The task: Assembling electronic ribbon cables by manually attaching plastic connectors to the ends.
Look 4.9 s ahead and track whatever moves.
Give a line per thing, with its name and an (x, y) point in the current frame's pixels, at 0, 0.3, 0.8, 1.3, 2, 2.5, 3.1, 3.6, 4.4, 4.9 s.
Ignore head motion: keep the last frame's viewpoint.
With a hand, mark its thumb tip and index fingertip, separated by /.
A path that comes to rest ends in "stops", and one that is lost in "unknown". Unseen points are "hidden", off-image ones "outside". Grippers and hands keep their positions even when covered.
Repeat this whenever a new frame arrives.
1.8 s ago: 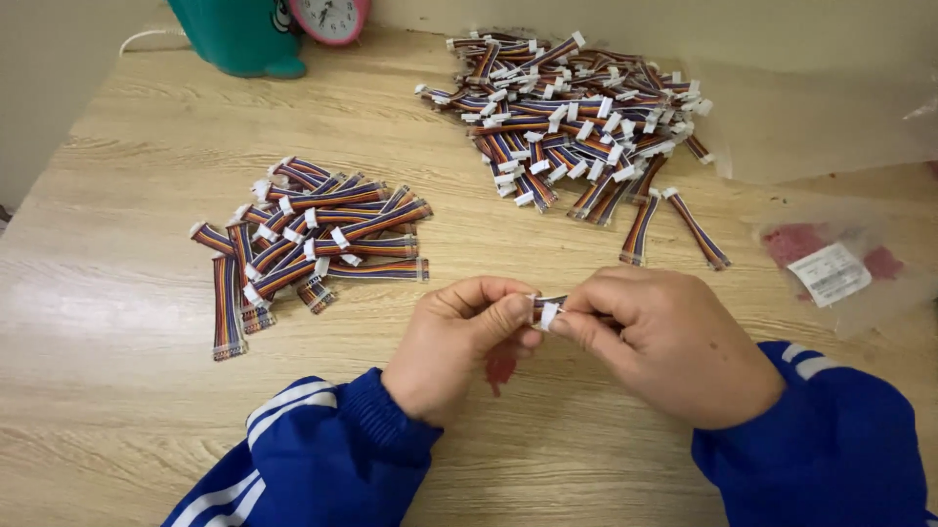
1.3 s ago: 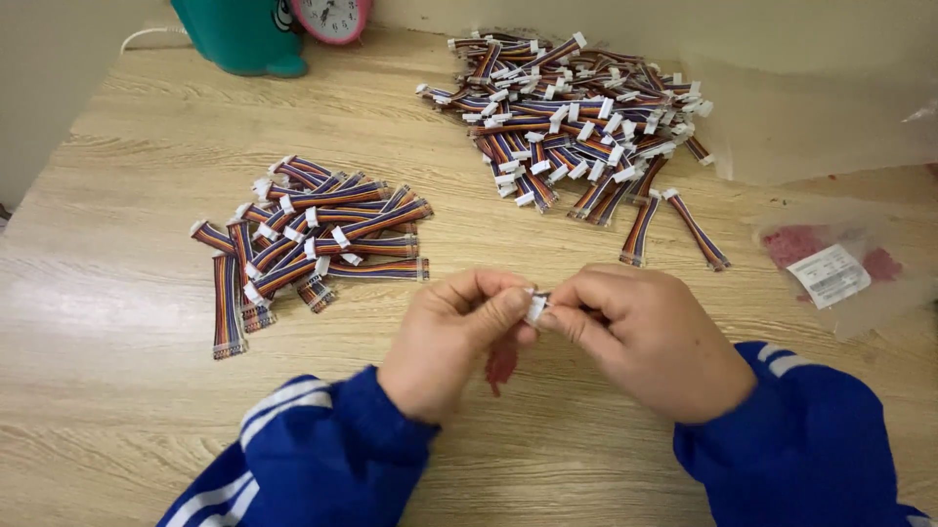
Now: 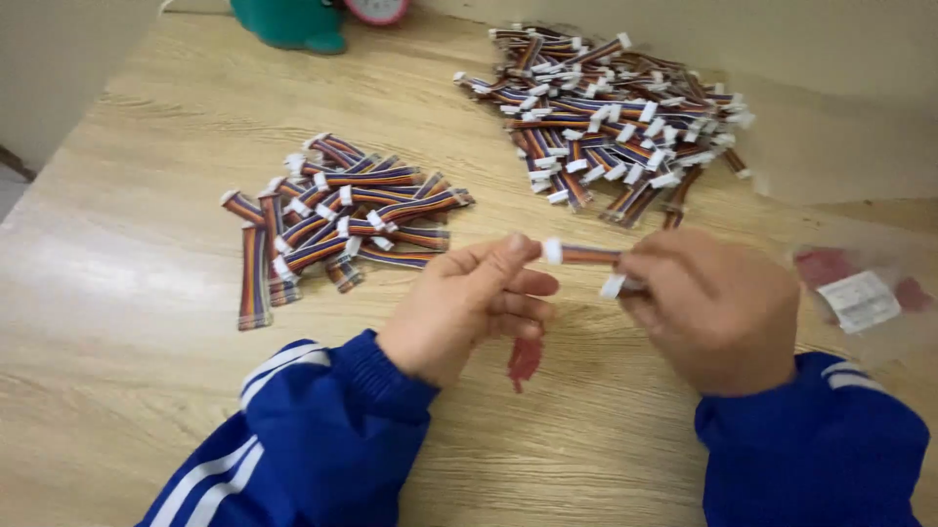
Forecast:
rainbow ribbon cable with thick white connector: (636, 288) (658, 277) (637, 285) (620, 266) (562, 292) (604, 295) (607, 281) (617, 272) (591, 287) (593, 296)
rainbow ribbon cable with white connector: (594, 256) (579, 279) (584, 285) (518, 225) (524, 222) (552, 262) (560, 287) (561, 287) (547, 288) (575, 263)
small red plastic strip: hidden hidden hidden hidden hidden (552, 312) (554, 283) (556, 283) (543, 286) (553, 281)
left hand: (522, 242)/(544, 255) (540, 278)/(542, 273) (549, 279)/(552, 279) (464, 207)/(469, 201) (472, 216)/(474, 207) (512, 253)/(510, 243) (552, 281)/(560, 276) (555, 285)/(563, 287) (537, 275)/(540, 281) (538, 269)/(535, 275)
right hand: (611, 275)/(626, 265) (599, 296)/(614, 247) (584, 298)/(606, 309) (567, 273)/(569, 265) (549, 301)/(533, 280) (559, 304)/(557, 291) (569, 281)/(563, 280) (567, 279)/(561, 282) (552, 289)/(548, 280) (544, 295)/(541, 264)

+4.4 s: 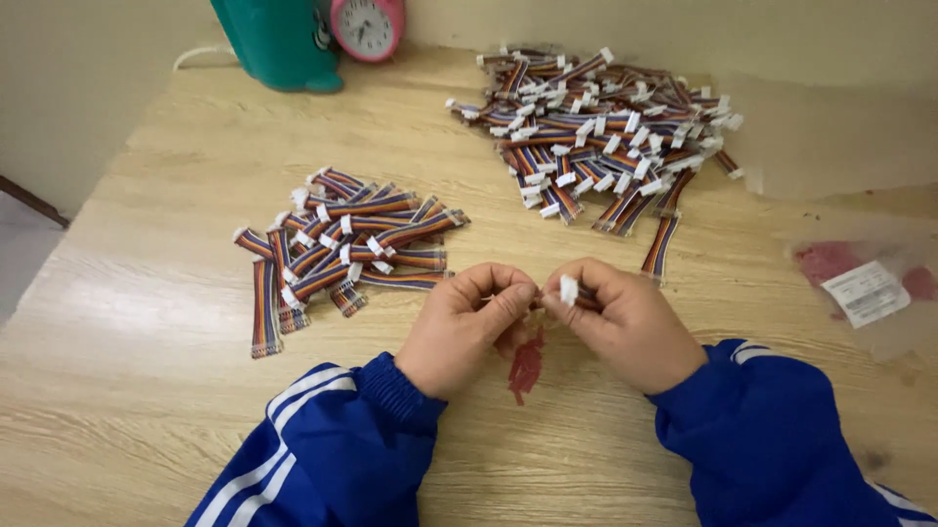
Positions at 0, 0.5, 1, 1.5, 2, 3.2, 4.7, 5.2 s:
rainbow ribbon cable with thick white connector: (586, 297) (587, 306) (605, 303) (593, 314) (594, 301) (576, 323) (582, 321) (678, 239)
rainbow ribbon cable with white connector: (538, 302) (559, 273) (544, 280) (555, 303) (553, 292) (548, 302) (557, 314) (385, 210)
small red plastic strip: (539, 299) (547, 294) (556, 288) (540, 301) (540, 289) hidden hidden hidden
left hand: (532, 289)/(537, 294) (533, 282)/(531, 288) (526, 292)/(533, 282) (526, 304)/(522, 272) (526, 290)/(525, 278) (532, 301)/(528, 288) (542, 314)/(546, 301) (359, 195)/(356, 177)
right hand: (548, 301)/(544, 293) (539, 307)/(535, 278) (552, 315)/(556, 272) (549, 325)/(545, 292) (550, 308)/(542, 278) (575, 308)/(540, 297) (574, 311)/(584, 329) (661, 245)/(662, 229)

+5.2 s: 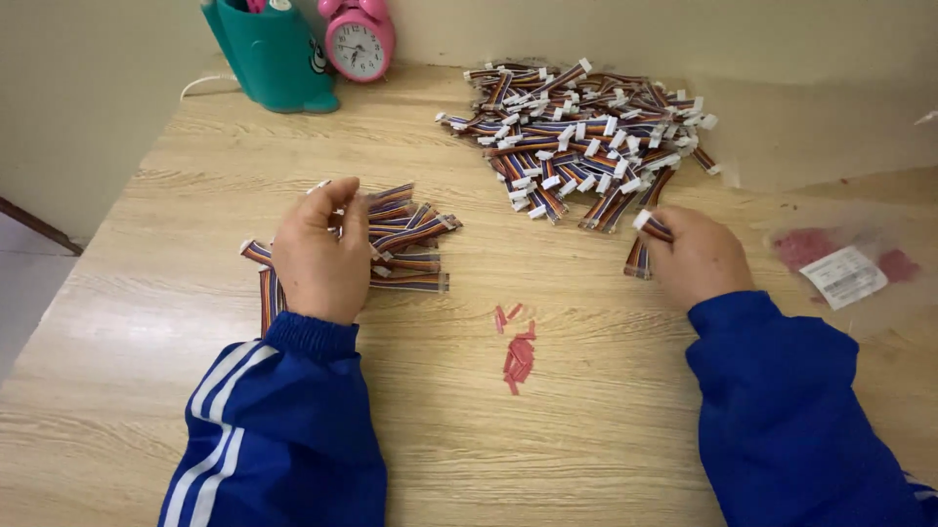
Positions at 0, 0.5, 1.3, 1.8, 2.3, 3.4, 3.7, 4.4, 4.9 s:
rainbow ribbon cable with thick white connector: (660, 230) (663, 248) (631, 300) (559, 278) (529, 302) (571, 259) (572, 251) (541, 300) (547, 306)
rainbow ribbon cable with white connector: (639, 255) (647, 226) (567, 299) (481, 211) (494, 218) (498, 222) (510, 232) (518, 267) (525, 287)
small red plastic strip: hidden hidden hidden hidden hidden (534, 271) (535, 265) (514, 275) (519, 272)
left hand: (358, 200)/(354, 184) (488, 262)/(499, 244) (519, 286)/(525, 260) (441, 224)/(441, 217) (449, 229)/(451, 215) (469, 247)/(464, 230) (480, 252)/(477, 234) (499, 262)/(504, 247) (520, 278)/(509, 250)
right hand: (643, 237)/(644, 222) (635, 266)/(670, 255) (609, 327)/(619, 323) (540, 292)/(529, 280) (528, 319)/(523, 299) (537, 280)/(546, 262) (545, 269)/(533, 259) (541, 292)/(525, 277) (527, 298)/(521, 252)

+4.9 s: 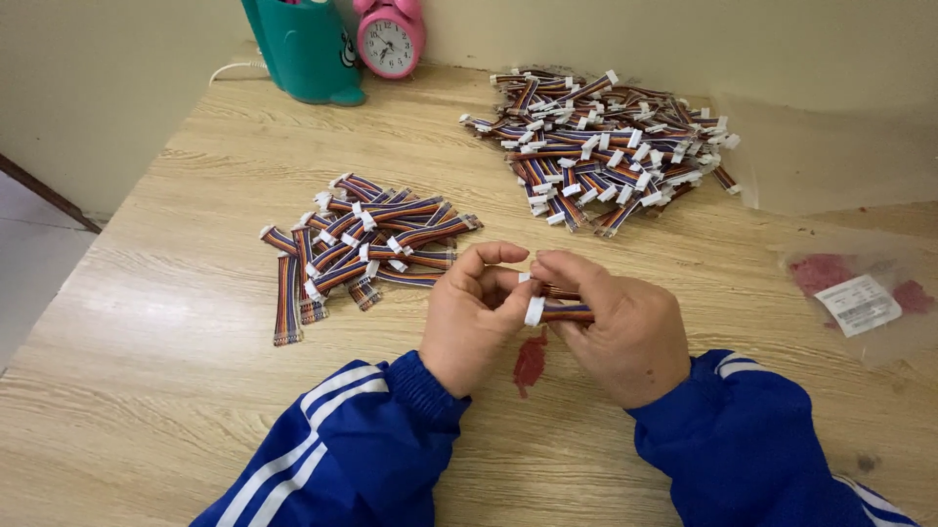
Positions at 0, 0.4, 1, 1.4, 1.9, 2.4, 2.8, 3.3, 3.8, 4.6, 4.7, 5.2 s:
rainbow ribbon cable with thick white connector: (564, 312) (579, 292) (578, 296) (597, 295) (594, 298) (593, 296) (580, 300) (565, 305) (597, 307) (593, 309) (599, 306) (581, 294)
left hand: (537, 282)/(528, 254) (536, 281)/(534, 269) (535, 280)/(532, 271) (535, 280)/(534, 276) (538, 284)/(539, 284) (538, 284)/(532, 278) (545, 283)/(537, 277) (527, 289)/(520, 272) (549, 306)/(546, 291) (542, 309)/(546, 292) (541, 305)/(544, 289) (540, 287)/(537, 265)
right hand: (544, 302)/(543, 255) (541, 297)/(546, 264) (549, 299)/(546, 271) (549, 309)/(548, 277) (557, 314)/(552, 278) (551, 307)/(545, 273) (560, 305)/(545, 273) (537, 318)/(536, 268) (571, 304)/(581, 312) (571, 307)/(576, 314) (576, 304)/(584, 311) (563, 286)/(567, 293)

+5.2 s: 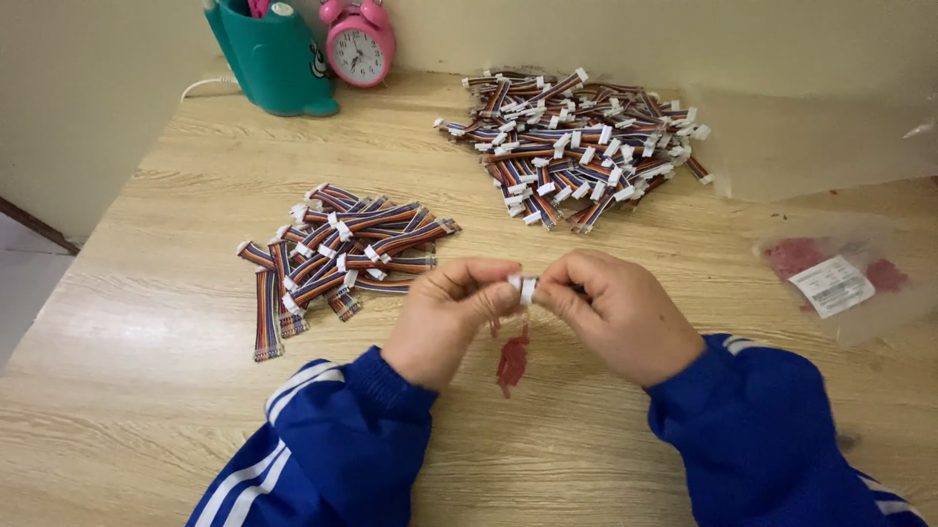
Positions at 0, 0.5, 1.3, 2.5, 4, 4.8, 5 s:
rainbow ribbon cable with thick white connector: (557, 293) (636, 206) (671, 205) (610, 235) (575, 258) (570, 272) (572, 282)
rainbow ribbon cable with white connector: (526, 283) (377, 227) stops
rainbow ribbon cable with white connector: hidden hidden (605, 224) (537, 250) (507, 234) (548, 308) (556, 321)
left hand: (517, 288)/(514, 267) (340, 209)/(339, 191) (514, 287)/(508, 238) (492, 261)/(501, 249) (456, 246)/(474, 238) (518, 292)/(537, 296) (522, 297)/(537, 308)
right hand: (538, 286)/(543, 293) (627, 216)/(625, 197) (615, 198)/(622, 187) (572, 251)/(569, 222) (535, 276)/(544, 270) (528, 286)/(528, 276) (534, 298)/(533, 282)

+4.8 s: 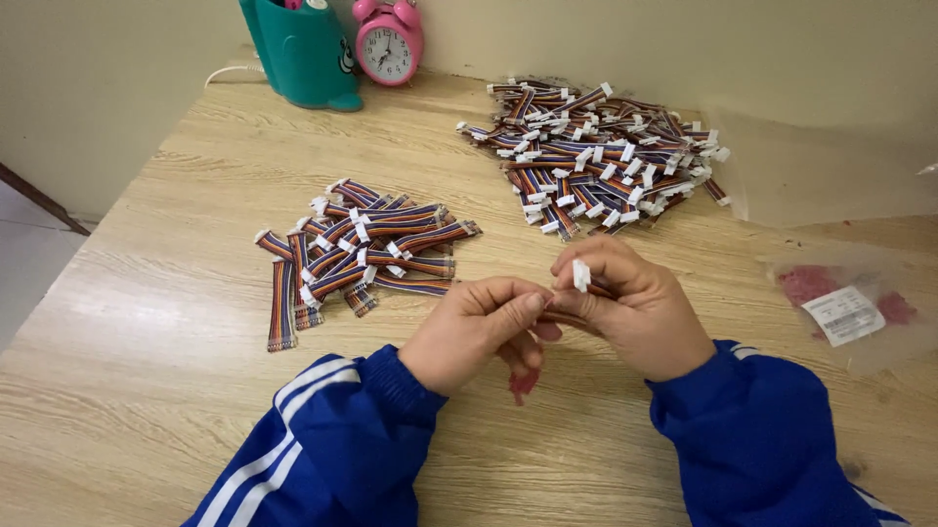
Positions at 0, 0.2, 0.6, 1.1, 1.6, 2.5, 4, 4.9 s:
rainbow ribbon cable with thick white connector: (595, 285) (597, 295) (579, 294) (578, 298) (594, 291) (588, 295) (571, 299) (582, 300)
rainbow ribbon cable with white connector: (570, 319) (579, 333) (540, 260) (545, 263) (549, 288) stops
small red plastic strip: (548, 305) (546, 296) (541, 278) hidden hidden (546, 292) hidden (541, 289)
left hand: (542, 302)/(559, 306) (547, 307)/(559, 319) (530, 289)/(533, 296) (534, 296)/(545, 304) (527, 303)/(521, 269) (538, 292)/(533, 275) (530, 288)/(525, 273) (535, 289)/(536, 279)
right hand: (551, 296)/(552, 286) (557, 308)/(557, 293) (538, 301)/(542, 263) (540, 307)/(536, 269) (566, 303)/(556, 273) (546, 309)/(547, 274) stops

